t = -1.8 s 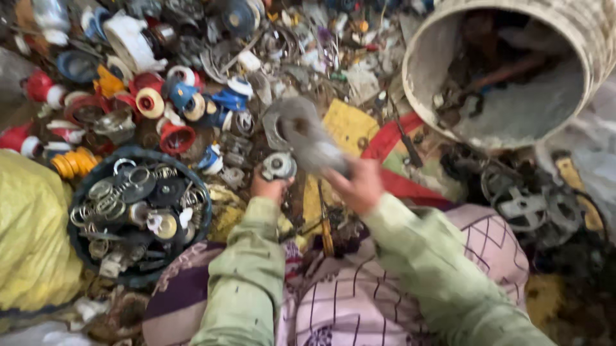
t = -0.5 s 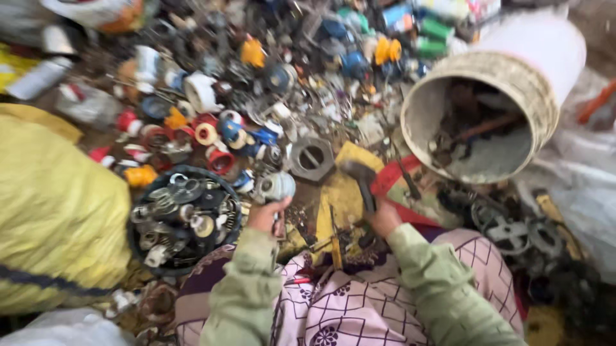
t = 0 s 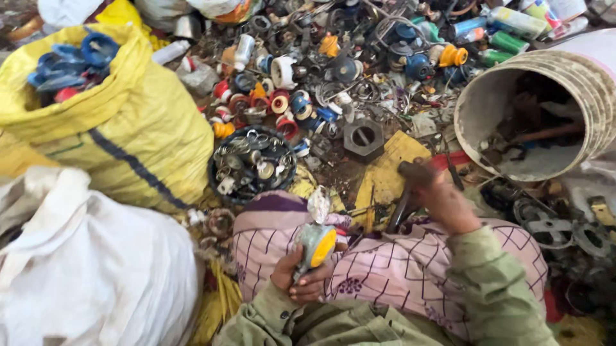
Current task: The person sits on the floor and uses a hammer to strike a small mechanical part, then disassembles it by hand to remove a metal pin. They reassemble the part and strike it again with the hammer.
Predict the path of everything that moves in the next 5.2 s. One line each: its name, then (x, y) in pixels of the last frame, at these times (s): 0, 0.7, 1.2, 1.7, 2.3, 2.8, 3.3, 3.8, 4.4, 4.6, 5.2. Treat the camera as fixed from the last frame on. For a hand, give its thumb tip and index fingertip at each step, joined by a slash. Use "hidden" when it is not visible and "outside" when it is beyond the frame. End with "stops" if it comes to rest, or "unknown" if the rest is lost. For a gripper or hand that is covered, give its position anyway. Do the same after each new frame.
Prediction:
grey metal regulator with yellow cap: (314, 244) (303, 262) (316, 279) (315, 268) (320, 264) (319, 264) (326, 259) (329, 269) (327, 279) (319, 276) (332, 267)
left hand: (297, 246)/(336, 250) (320, 282)/(295, 250) (326, 296)/(321, 280) (336, 291)/(302, 246) (317, 286)/(309, 228) (316, 286)/(310, 231) (311, 282)/(316, 231) (304, 281)/(325, 239) (352, 304)/(328, 250) (333, 289)/(322, 260) (344, 270)/(340, 254)
right hand: (417, 185)/(415, 163) (334, 235)/(339, 229) (347, 263)/(348, 249) (359, 267)/(347, 239) (346, 275)/(345, 234) (348, 267)/(341, 233) (365, 274)/(370, 214) (344, 272)/(345, 233) (352, 267)/(359, 251) (348, 288)/(355, 258) (354, 267)/(368, 252)

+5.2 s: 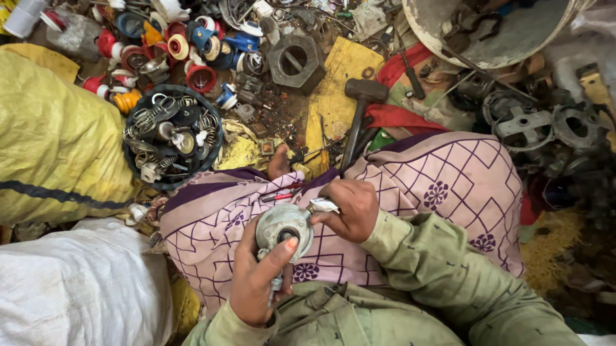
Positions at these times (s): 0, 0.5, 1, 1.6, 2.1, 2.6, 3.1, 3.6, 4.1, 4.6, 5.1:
short steel sledge hammer: (362, 101) (362, 101) (362, 101) (362, 101) (362, 101) (362, 101) (362, 101) (362, 101) (376, 114) (388, 111) (337, 77)
grey metal regulator with yellow cap: (284, 234) (287, 233) (286, 256) (290, 257) (282, 233) (296, 246) (301, 236) (265, 132) (288, 118) (300, 117) (306, 117)
left hand: (289, 242)/(289, 218) (308, 254)/(274, 201) (300, 285)/(286, 217) (306, 285)/(293, 218) (283, 263)/(284, 216) (298, 274)/(294, 223) (320, 263)/(292, 207) (247, 124)/(267, 127) (281, 115)/(290, 115) (310, 119)/(301, 117) (317, 122)/(307, 122)
right hand: (312, 223)/(325, 201) (318, 227)/(312, 173) (312, 249)/(293, 228) (317, 249)/(308, 235) (325, 202)/(311, 164) (317, 228)/(313, 208) (317, 210)/(331, 210) (404, 60)/(399, 62) (368, 131)/(367, 137) (383, 126)/(380, 128) (344, 114)/(350, 89)

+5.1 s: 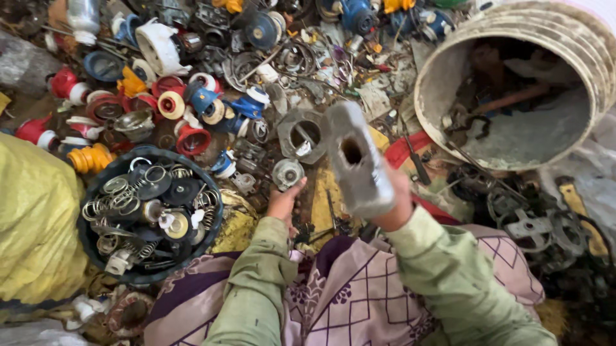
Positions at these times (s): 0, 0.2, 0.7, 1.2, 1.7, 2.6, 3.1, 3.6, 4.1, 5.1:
short steel sledge hammer: (356, 161) (311, 160) (387, 161) (338, 157) (313, 161) (349, 146) (327, 144) (329, 165) (400, 149) (319, 172)
left hand: (303, 181)/(289, 177) (304, 180)/(292, 173) (307, 183)/(301, 183) (294, 188)/(267, 169) (293, 195)/(267, 166) (302, 195)/(286, 182) (294, 191)/(290, 196) (294, 191)/(291, 196) (301, 188)/(299, 188) (289, 184)/(288, 190)
right hand: (350, 190)/(356, 166) (327, 193)/(331, 177) (354, 174)/(359, 159) (340, 193)/(344, 180) (331, 198)/(334, 184) (348, 187)/(351, 174) (337, 185)/(339, 172) (338, 192)/(341, 171) (360, 185)/(365, 169) (344, 202)/(344, 193)

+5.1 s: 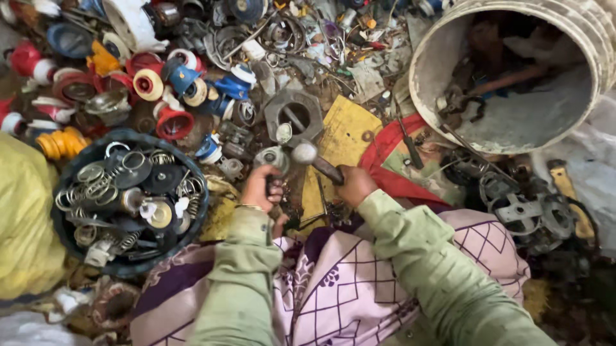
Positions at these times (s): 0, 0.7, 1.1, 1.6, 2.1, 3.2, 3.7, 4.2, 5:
short steel sledge hammer: (310, 156) (362, 129) (361, 131) (348, 140) (327, 143) (317, 144) (341, 131) (320, 141) (320, 135)
grey metal regulator with yellow cap: (272, 161) (299, 170) (277, 151) (285, 155) (287, 156) (289, 160) (294, 162) stops
left hand: (280, 168)/(278, 174) (294, 166)/(299, 172) (283, 168)/(259, 144) (301, 167)/(269, 154) (302, 171)/(274, 155) (304, 170)/(275, 144) (287, 174)/(278, 144) (290, 166)/(283, 144) (292, 165)/(286, 140)
right hand: (336, 185)/(335, 176) (349, 167)/(353, 167) (351, 166)/(353, 165) (345, 171)/(346, 163) (338, 180)/(341, 171) (332, 181)/(335, 175) (342, 175)/(346, 169) (334, 178)/(336, 169) (338, 172)/(340, 165)

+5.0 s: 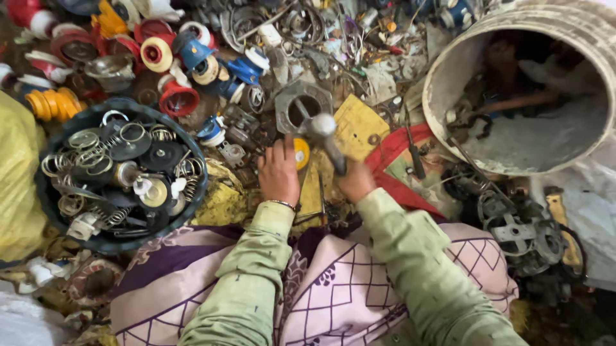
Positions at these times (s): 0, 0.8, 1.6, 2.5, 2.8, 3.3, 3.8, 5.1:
short steel sledge hammer: (322, 133) (346, 143) (333, 125) (383, 116) (343, 136) (490, 72) (361, 134) (338, 129)
grey metal regulator with yellow cap: (297, 153) (285, 148) (287, 155) (291, 160) (292, 159) (291, 153) (267, 149) (296, 148)
left hand: (291, 159)/(289, 133) (296, 148)/(288, 147) (299, 161)/(296, 157) (293, 154)/(299, 162) (297, 153)/(303, 166) (302, 155)/(299, 159) (275, 142)/(280, 148) (304, 165)/(282, 136)
right hand: (336, 172)/(339, 165) (339, 179)/(342, 179) (333, 172)/(336, 167) (361, 178)/(362, 171) (340, 165)/(344, 154) (398, 136)/(402, 126) (355, 175)/(358, 168) (338, 152)/(340, 149)

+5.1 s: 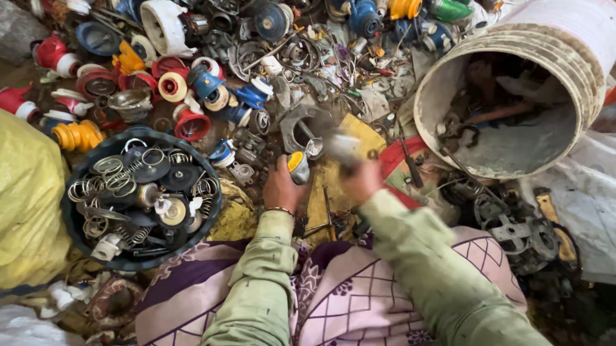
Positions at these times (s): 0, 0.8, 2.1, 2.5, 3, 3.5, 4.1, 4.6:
short steel sledge hammer: (337, 146) (326, 157) (425, 119) (337, 152) (372, 139) (428, 105) (341, 149) (376, 167)
grey metal regulator with yellow cap: (297, 166) (293, 168) (293, 167) (288, 169) (289, 169) (289, 169) (280, 167) (292, 224)
left hand: (306, 182)/(284, 156) (306, 183)/(288, 164) (304, 183)/(280, 158) (300, 182)/(289, 184) (301, 180)/(299, 187) (302, 181)/(290, 178) (294, 182)/(269, 167) (308, 246)/(285, 204)
right hand: (338, 168)/(340, 165) (341, 182)/(343, 173) (377, 167)/(380, 162) (341, 196)/(344, 190) (349, 166)/(352, 159) (384, 172)/(387, 159) (341, 186)/(345, 179) (360, 156)/(349, 165)

